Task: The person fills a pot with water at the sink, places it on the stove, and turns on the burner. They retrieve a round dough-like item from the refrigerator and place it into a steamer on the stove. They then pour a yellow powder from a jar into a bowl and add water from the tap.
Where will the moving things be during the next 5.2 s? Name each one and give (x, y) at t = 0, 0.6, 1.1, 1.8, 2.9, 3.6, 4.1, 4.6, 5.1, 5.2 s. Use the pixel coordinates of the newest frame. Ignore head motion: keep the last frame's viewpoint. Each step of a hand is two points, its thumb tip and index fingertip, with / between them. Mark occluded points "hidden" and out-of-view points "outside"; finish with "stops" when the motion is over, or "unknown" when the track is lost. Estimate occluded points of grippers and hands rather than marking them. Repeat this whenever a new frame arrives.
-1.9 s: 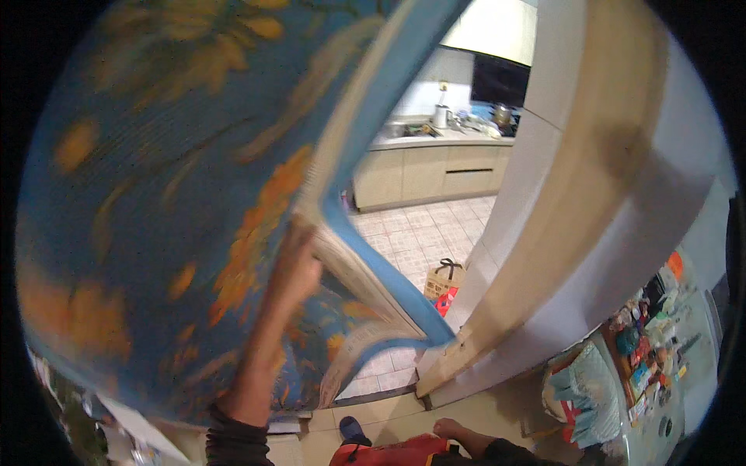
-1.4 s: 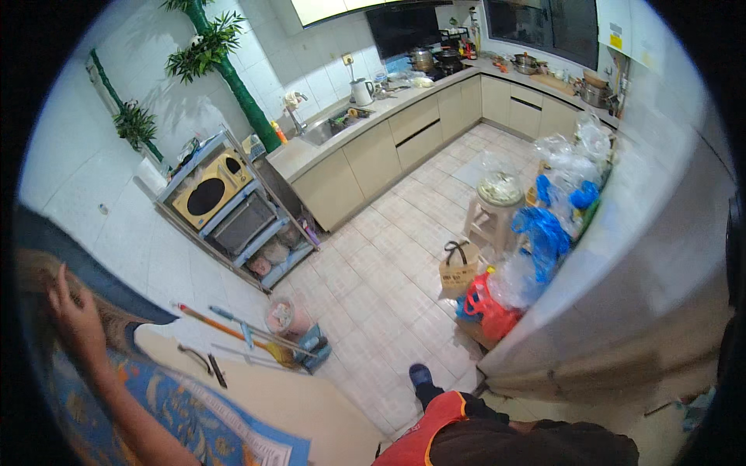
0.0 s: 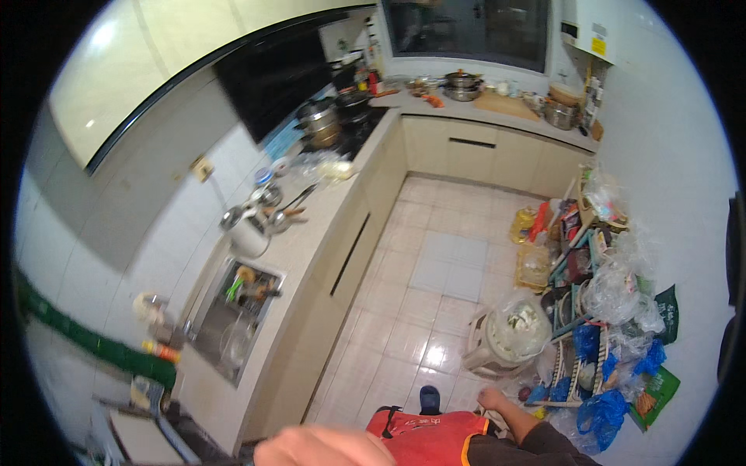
steel steamer tier with glass lid: (317, 115) (317, 115) (317, 115) (299, 112) (327, 196) stops
steel pot with black handles: (323, 135) (323, 135) (323, 135) (323, 128) (321, 121) (310, 126) (295, 150) (296, 266) (261, 337) (267, 369)
left hand: outside (318, 207)/(322, 208) (292, 141)/(294, 147) (281, 141)/(286, 145) (343, 235)/(346, 239) (340, 235)/(343, 238) (339, 237)/(342, 240) (302, 284)/(297, 304) (268, 368)/(270, 375) (259, 389)/(262, 394)
right hand: (475, 400)/(481, 399) (465, 334)/(468, 336) (398, 173)/(401, 176) (333, 121)/(336, 129) (338, 119)/(335, 121) (330, 121)/(322, 123) (319, 140)/(308, 145) (307, 238)/(300, 249) (252, 300)/(255, 310) (239, 310)/(244, 320)

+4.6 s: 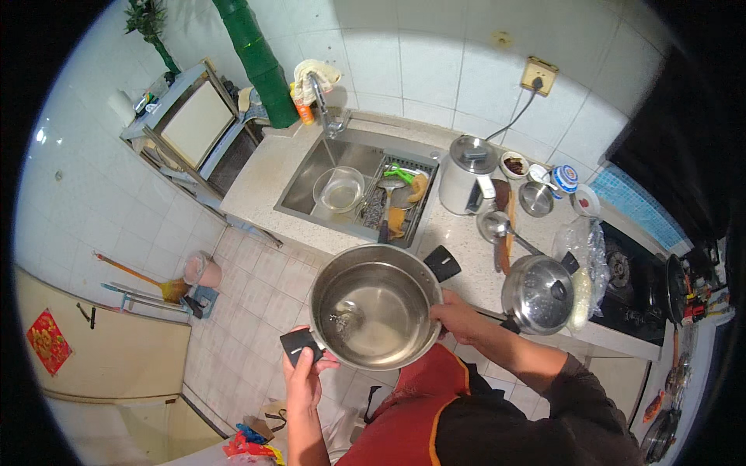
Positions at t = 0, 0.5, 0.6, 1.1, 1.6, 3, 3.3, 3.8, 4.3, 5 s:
steel pot with black handles: (375, 306) (302, 251) (280, 256) (211, 246) (216, 236) (207, 225) (205, 223) (195, 226) (203, 216) (239, 195)
clear plastic bowl: (338, 190) (338, 190) (338, 190) (348, 201) (343, 190) (300, 186) (293, 188) (301, 172) (279, 163) (273, 154)
left hand: (305, 349)/(304, 325) (242, 284)/(250, 277) (221, 277)/(230, 271) (161, 241)/(169, 240) (160, 222)/(168, 221) (154, 218)/(166, 215) (153, 216)/(165, 213) (144, 220)/(154, 217) (147, 216)/(159, 210) (184, 197)/(196, 196)
right hand: (428, 315)/(415, 300) (342, 231)/(335, 234) (334, 209)/(327, 218) (354, 221)/(356, 224) (352, 215)/(355, 215) (317, 211)/(319, 214) (306, 216)/(301, 222) (291, 204)/(285, 205) (295, 184)/(295, 189) (286, 181)/(290, 191)

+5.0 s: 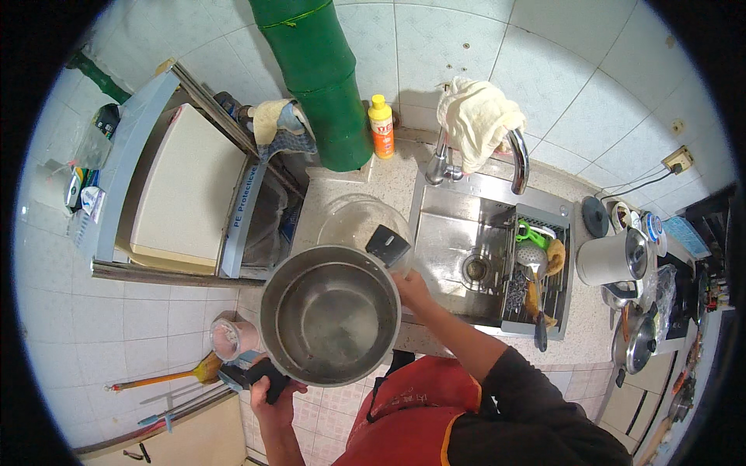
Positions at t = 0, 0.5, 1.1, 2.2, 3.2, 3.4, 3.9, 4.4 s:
steel pot with black handles: (330, 315) (388, 303) (429, 293) (442, 273) (494, 263) (497, 249) (496, 249) (507, 242)
left hand: (261, 379)/(268, 354) (303, 345)/(326, 335) (349, 323)/(368, 322) (380, 318)/(395, 319) (418, 220)/(424, 234) (423, 184)/(418, 181) (457, 167)/(455, 157) (438, 204)/(435, 194)
right hand: (393, 270)/(393, 277) (452, 229)/(443, 222) (455, 182)/(463, 206) (409, 156)/(445, 176) (559, 277)/(553, 277) (550, 266)/(547, 265) (545, 267)/(540, 267) (561, 259)/(556, 258)

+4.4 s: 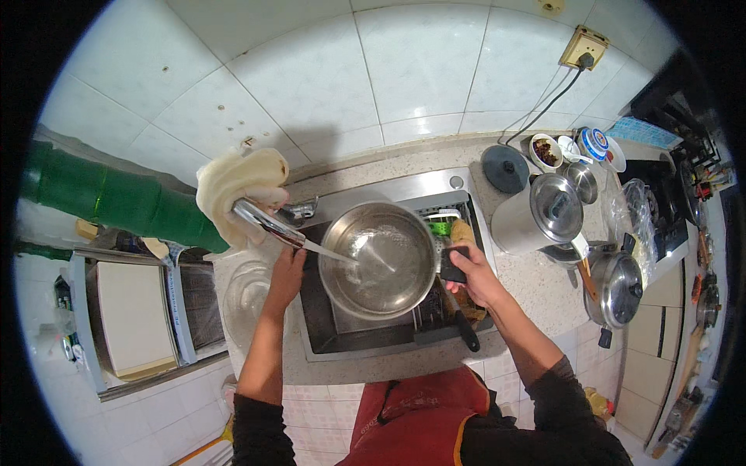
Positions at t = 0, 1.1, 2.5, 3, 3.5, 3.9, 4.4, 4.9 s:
steel pot with black handles: (378, 260) (359, 276) (354, 291) (345, 302) (352, 283) (360, 278) (365, 282) (371, 284)
left hand: (298, 251)/(296, 240) (281, 269)/(296, 272) (275, 298)/(286, 300) (268, 316)/(285, 308) (273, 300)/(291, 290) (280, 287)/(302, 281) (285, 299)/(299, 294) (295, 310)/(297, 301)
right hand: (450, 253)/(447, 252) (436, 255)/(432, 254) (409, 307)/(408, 312) (405, 306)/(407, 310) (407, 302)/(407, 304) (408, 301)/(407, 293) (405, 309)/(409, 292) (405, 313)/(412, 296)

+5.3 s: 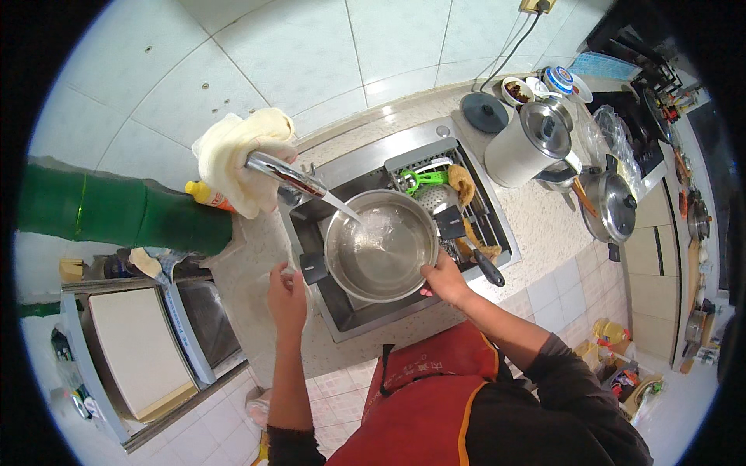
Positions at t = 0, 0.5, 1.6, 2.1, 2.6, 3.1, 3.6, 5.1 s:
steel pot with black handles: (381, 246) (383, 245) (376, 247) (379, 246) (386, 245) (395, 261) (509, 320) (674, 143)
chrome faucet lever: hidden (312, 170) (314, 177) (315, 176) (313, 176) (297, 183) (306, 190) hidden
left hand: (299, 273)/(288, 264) (315, 173)/(309, 158) (317, 176)/(315, 165) (320, 177)/(317, 166) (317, 177)/(314, 167) (304, 173)/(301, 163) (326, 267)/(324, 258) (593, 266)/(582, 261)
right hand: (422, 266)/(425, 249) (422, 272)/(426, 251) (423, 274)/(425, 256) (426, 276)/(427, 261) (428, 275)/(431, 254) (439, 286)/(440, 266) (516, 337)/(514, 316) (661, 168)/(656, 163)

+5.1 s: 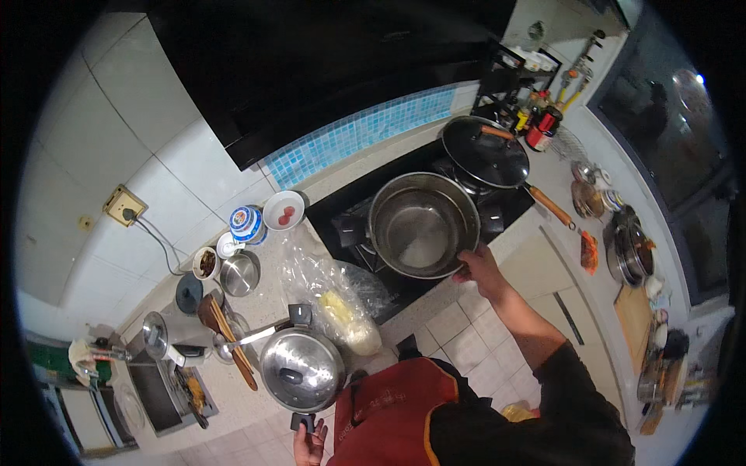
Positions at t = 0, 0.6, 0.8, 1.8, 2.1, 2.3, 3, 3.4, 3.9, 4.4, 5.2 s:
steel steamer tier with glass lid: (302, 368) (302, 372) (302, 372) (278, 402) (284, 398) (280, 390) (352, 203) (381, 181) stops
steel pot with black handles: (423, 225) (387, 201) (387, 200) (387, 200) (384, 202) (382, 202) (403, 223) stops
left hand: (300, 426)/(304, 416) (289, 423)/(294, 415) (290, 422)/(294, 415) (269, 459)/(271, 449) (271, 460)/(273, 450) (264, 457)/(266, 448) (263, 270)/(275, 264) (307, 214)/(317, 211) (300, 213)/(306, 214) (275, 259)/(298, 262) (322, 404)/(336, 399)
right hand: (462, 257)/(458, 249) (424, 213)/(424, 211) (425, 213)/(424, 211) (425, 214)/(424, 218) (421, 214)/(419, 218) (419, 212)/(417, 215) (456, 246)/(452, 249) (478, 269)/(473, 270) (444, 248)/(450, 248) (437, 250)/(435, 249) (454, 250)/(453, 247)

